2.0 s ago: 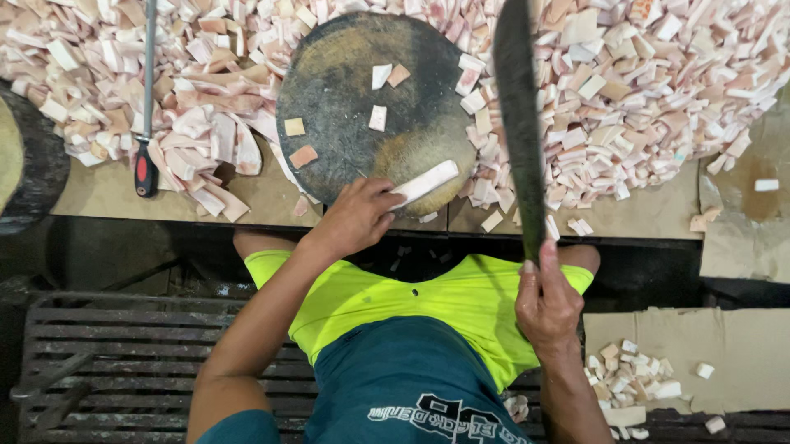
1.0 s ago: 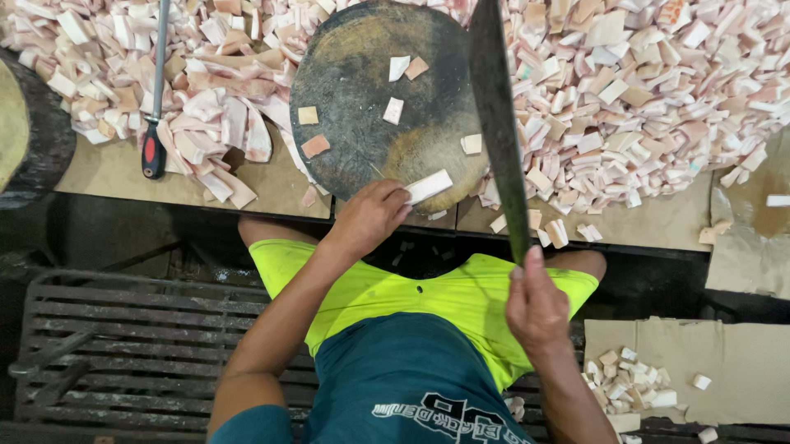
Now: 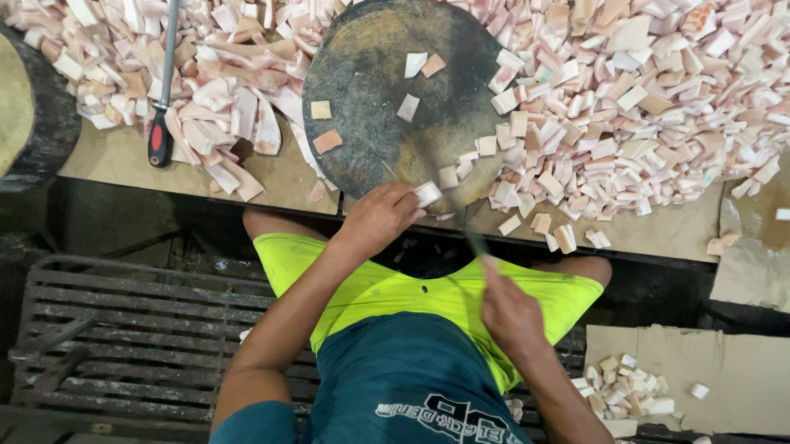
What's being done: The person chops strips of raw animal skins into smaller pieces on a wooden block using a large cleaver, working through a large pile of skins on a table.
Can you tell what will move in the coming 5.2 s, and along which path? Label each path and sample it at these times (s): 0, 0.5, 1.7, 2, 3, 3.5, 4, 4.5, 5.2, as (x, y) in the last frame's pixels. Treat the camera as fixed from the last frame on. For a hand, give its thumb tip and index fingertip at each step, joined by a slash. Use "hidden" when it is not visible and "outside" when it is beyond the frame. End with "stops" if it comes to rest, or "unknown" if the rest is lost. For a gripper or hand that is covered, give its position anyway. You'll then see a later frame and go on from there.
large cleaver: (454, 203) (432, 226) (509, 187) (546, 167) (450, 196) (442, 205) (435, 227) (515, 191) (538, 178)
pointed white skin strip: hidden hidden (453, 191) (451, 189) (431, 194) (421, 196) hidden hidden hidden
left hand: (422, 214)/(415, 202) (281, 155)/(252, 134) (439, 192)/(445, 178) (430, 201)/(434, 184) (404, 206)/(416, 201) (400, 206)/(407, 203) (252, 102)/(261, 64) (246, 69)/(233, 59) (408, 164)/(410, 140)
right hand: (490, 287)/(489, 251) (483, 306)/(478, 272) (521, 278)/(534, 249) (538, 279)/(554, 259) (491, 285)/(488, 249) (484, 287)/(480, 250) (496, 308)/(485, 271) (533, 271)/(541, 240) (527, 272)/(551, 239)

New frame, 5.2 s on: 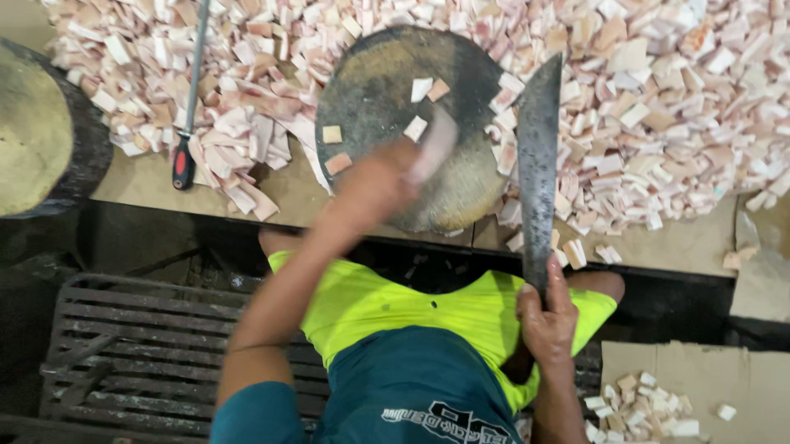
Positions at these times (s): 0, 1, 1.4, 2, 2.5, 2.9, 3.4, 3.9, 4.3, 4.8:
large cleaver: (537, 197) (502, 207) (549, 181) (464, 207) (457, 207) (446, 214) (438, 219) (452, 220) (517, 192) (518, 191)
pink skin strip: (431, 150) (457, 205) (449, 208) (438, 208) (431, 213) (431, 211) (427, 213) hidden hidden hidden
short white skin strip: hidden hidden hidden hidden hidden hidden hidden hidden (273, 110) (455, 204)
left hand: (411, 183)/(412, 160) (448, 223)/(442, 197) (437, 230)/(431, 198) (429, 229)/(425, 213) (412, 238)/(417, 221) (414, 234)/(419, 224) (419, 238)/(417, 224) (245, 108)/(250, 93) (260, 110)/(256, 96) (430, 226)/(446, 203)
right hand: (527, 289)/(551, 257) (523, 291)/(533, 265) (541, 294)/(562, 269) (500, 294)/(498, 262) (498, 298)/(496, 262) (487, 296)/(483, 262) (483, 299)/(479, 265) (507, 308)/(502, 277) (537, 267)/(545, 240) (526, 288)/(544, 259)

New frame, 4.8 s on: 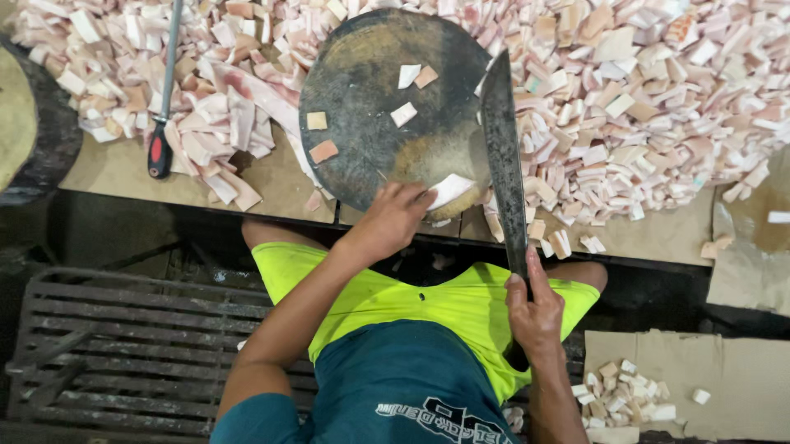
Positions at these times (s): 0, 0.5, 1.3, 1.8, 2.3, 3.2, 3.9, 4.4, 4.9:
large cleaver: (507, 179) (477, 181) (444, 202) (435, 206) (447, 216) (524, 179) (567, 165) (493, 175) (510, 185)
short white skin strip: (444, 192) (434, 197) (427, 197) (421, 200) hidden hidden hidden hidden hidden
long pink and white skin strip: (265, 96) (265, 96) (265, 96) (265, 96) (269, 99) (353, 129) (422, 194) (424, 193) (437, 191)
left hand: (419, 215)/(435, 192) (420, 221)/(428, 197) (412, 222)/(415, 212) (416, 224)/(413, 213) (242, 102)/(251, 66) (319, 139)/(325, 134) (452, 201)/(453, 180) (449, 203)/(453, 178) (444, 207)/(436, 152)
right hand: (515, 276)/(533, 246) (513, 283)/(515, 249) (485, 289)/(480, 252) (476, 292)/(474, 257) (499, 299)/(493, 265) (539, 263)/(551, 241) (553, 289)/(580, 265) (517, 274)/(524, 241) (524, 283)/(524, 258)

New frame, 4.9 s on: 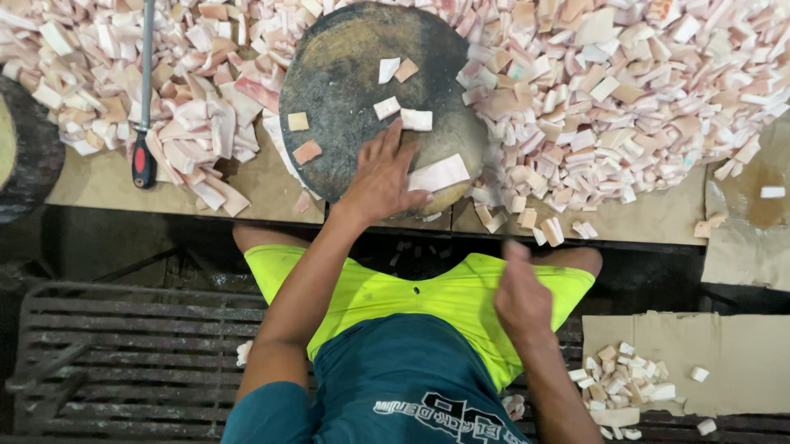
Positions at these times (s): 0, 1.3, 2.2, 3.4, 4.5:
large cleaver: (491, 173) (485, 159) (445, 168) (439, 163) (450, 120)
long pink and white skin strip: (417, 183) (384, 196) (382, 191) (371, 194) hidden
left hand: (427, 199)/(416, 144) (367, 222)/(367, 202) (379, 218)/(375, 208) (383, 214)/(375, 208) (238, 193)/(197, 189)
right hand: (510, 269)/(508, 245) (509, 276)/(520, 246) (484, 272)/(487, 243) (484, 279)/(486, 247) (496, 195)/(485, 161)

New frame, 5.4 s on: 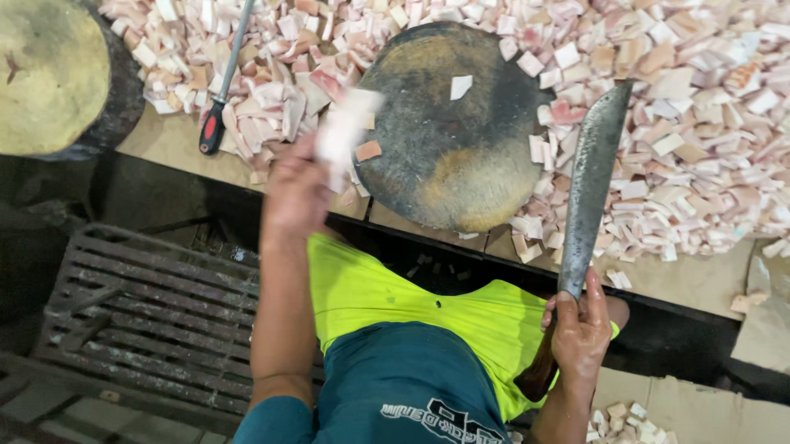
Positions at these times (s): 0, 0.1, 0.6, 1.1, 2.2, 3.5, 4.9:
large cleaver: (588, 203) (590, 209) (560, 191) (558, 188) (518, 192) (561, 208) (490, 209)
wide white skin strip: (344, 130) (418, 156) (486, 204) (484, 204) (468, 207) hidden hidden
tan skin strip: (317, 180) (317, 180) (317, 180) (317, 180) (317, 180) (325, 189) (469, 204)
left hand: (328, 169)/(331, 127) (388, 186)/(397, 146) (473, 223)/(479, 196) (476, 221)/(483, 189) (451, 225)/(457, 218) (325, 194)/(321, 182) (454, 217)/(457, 202)
right hand: (562, 295)/(591, 267) (561, 301)/(593, 272) (551, 304)/(574, 277) (558, 302)/(575, 275) (525, 301)/(537, 270) (567, 296)/(580, 267) (520, 307)/(525, 273)

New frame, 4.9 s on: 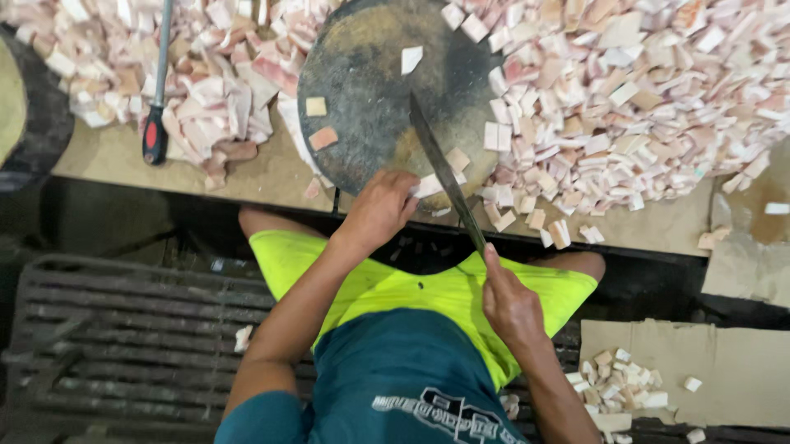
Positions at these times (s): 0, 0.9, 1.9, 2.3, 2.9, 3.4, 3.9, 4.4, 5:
large cleaver: (451, 187) (441, 223) (514, 189) (600, 158) (490, 199) (469, 197) (582, 147) (536, 153) (481, 175)
thick white skin strip: hidden hidden (441, 194) (444, 189) (440, 192) (434, 191) (433, 190) (429, 188) (423, 191)
left hand: (414, 200)/(415, 185) (253, 135)/(222, 112) (420, 193)/(421, 175) (413, 216)/(417, 184) (414, 216)/(414, 188) (417, 213)/(416, 191) (420, 211)/(416, 195) (422, 209)/(415, 198) (417, 213)/(409, 202)
right hand: (491, 281)/(492, 247) (491, 308)/(489, 272) (518, 281)/(533, 252) (553, 286)/(582, 267) (507, 272)/(512, 247) (499, 274)/(502, 248) (532, 285)/(556, 263) (526, 285)/(548, 261) (500, 284)/(511, 257)

